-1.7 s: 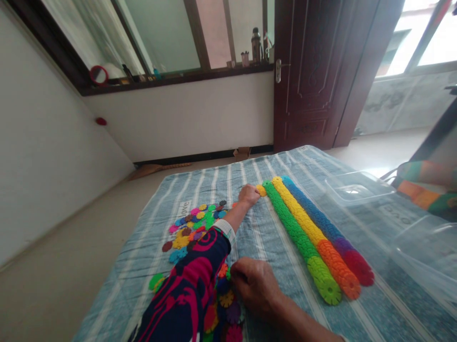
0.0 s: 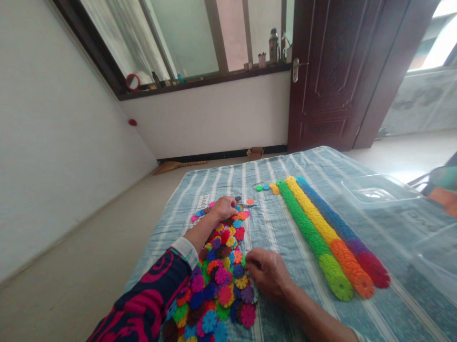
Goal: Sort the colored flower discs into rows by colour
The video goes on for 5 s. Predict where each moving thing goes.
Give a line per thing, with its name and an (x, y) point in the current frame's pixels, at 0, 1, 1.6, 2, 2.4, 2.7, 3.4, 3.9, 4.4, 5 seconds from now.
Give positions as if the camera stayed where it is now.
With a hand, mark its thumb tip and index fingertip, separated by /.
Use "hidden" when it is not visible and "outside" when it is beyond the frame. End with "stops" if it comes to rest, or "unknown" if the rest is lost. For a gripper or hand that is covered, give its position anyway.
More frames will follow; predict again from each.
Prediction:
light blue flower disc: (238, 209) (234, 210) (263, 189) (268, 187) (267, 188) (267, 188) (267, 188) (267, 188) (267, 188) hidden
light blue flower disc: (236, 225) (236, 225) (236, 225) (236, 225) (236, 225) (236, 225) (241, 222) (242, 225) (262, 196) (268, 187)
left hand: (235, 212)/(236, 209) (233, 212)/(232, 210) (260, 190)/(262, 189) (264, 188)/(266, 186) (259, 187)/(261, 186) (246, 194)/(248, 195) (237, 228)/(234, 226) (239, 232)/(241, 229) (258, 196)/(260, 196) (265, 189)/(266, 186)

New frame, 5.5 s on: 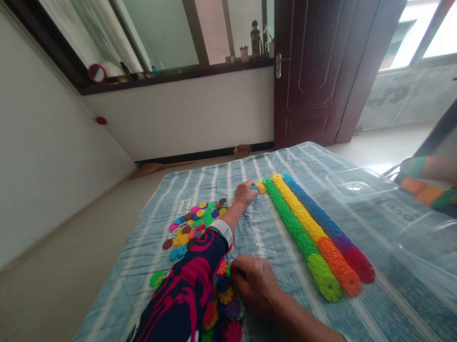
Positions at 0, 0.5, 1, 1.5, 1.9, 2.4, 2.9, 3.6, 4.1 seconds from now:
light blue flower disc: hidden hidden hidden hidden (182, 254) (182, 254) (181, 259) (192, 226) (253, 188)
left hand: (255, 192)/(255, 186) (254, 192)/(255, 188) (247, 191)/(249, 188) (216, 218)/(219, 219) (199, 224)/(202, 225) (197, 236)/(198, 236) (183, 256)/(177, 258) (193, 227)/(191, 228) (249, 192)/(251, 191)

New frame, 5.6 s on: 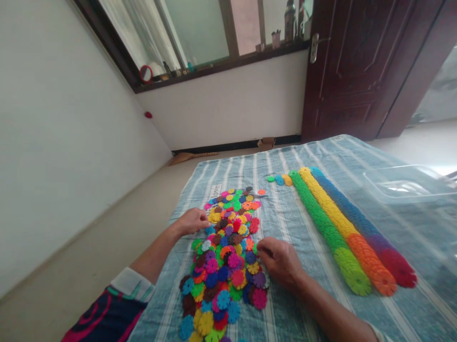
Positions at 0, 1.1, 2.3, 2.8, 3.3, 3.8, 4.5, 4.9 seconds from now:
light blue flower disc: (209, 230) (225, 205) (281, 178) (280, 178) (279, 180) (279, 180) (279, 180) hidden
light blue flower disc: hidden hidden hidden hidden hidden (210, 237) (246, 200) (278, 179)
left hand: (210, 225)/(205, 228) (224, 207)/(222, 205) (278, 182)/(279, 179) (275, 182)/(276, 181) (221, 212)/(221, 214) (210, 235)/(207, 234) (247, 203)/(246, 204) (276, 184)/(277, 183)

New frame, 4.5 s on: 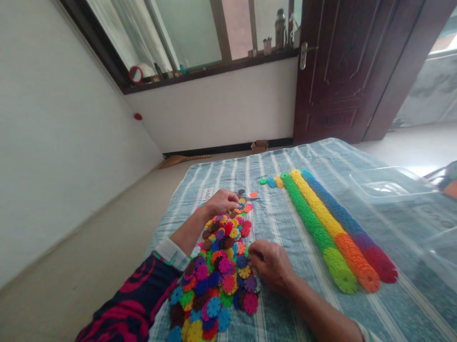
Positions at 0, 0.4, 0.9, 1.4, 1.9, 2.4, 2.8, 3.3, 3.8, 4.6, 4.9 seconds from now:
light blue flower disc: (238, 204) (271, 182) stops
green flower disc: (231, 195) (231, 195) (231, 195) (231, 195) (231, 197) (244, 187) (264, 181) stops
left hand: (239, 207)/(238, 208) (268, 187)/(270, 186) (269, 186)/(270, 184) (233, 192)/(234, 191) (231, 199)/(230, 198) (242, 188)/(242, 187) (260, 183)/(262, 182) stops

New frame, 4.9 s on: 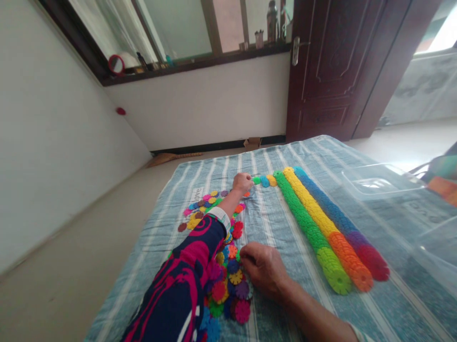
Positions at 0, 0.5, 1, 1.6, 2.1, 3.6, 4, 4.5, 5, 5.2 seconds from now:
green flower disc: hidden (218, 203) (219, 204) (218, 204) (217, 203) (257, 180) stops
left hand: (251, 183)/(252, 180) (215, 193)/(217, 192) (215, 207)/(219, 203) (214, 207)/(215, 204) (214, 207)/(214, 205) (253, 181)/(254, 178) (253, 185)/(252, 181) (253, 184)/(254, 177) (226, 195)/(228, 194) (214, 207)/(216, 204)

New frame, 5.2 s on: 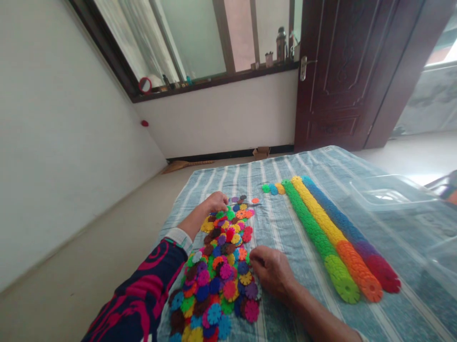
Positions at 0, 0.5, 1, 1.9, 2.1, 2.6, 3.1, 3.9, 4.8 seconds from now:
green flower disc: (229, 211) (232, 201) (267, 187) (265, 188) (265, 188) (265, 188) (265, 188) hidden hidden
green flower disc: (231, 216) (231, 216) (231, 216) (231, 216) (231, 216) (232, 215) (231, 213) (266, 188) (265, 188)
left hand: (226, 210)/(227, 208) (233, 203)/(231, 201) (263, 191)/(265, 189) (256, 190)/(257, 187) (244, 198)/(245, 197) (230, 219)/(232, 215) (231, 213)/(232, 210) (264, 192)/(265, 189) (264, 192)/(263, 188)

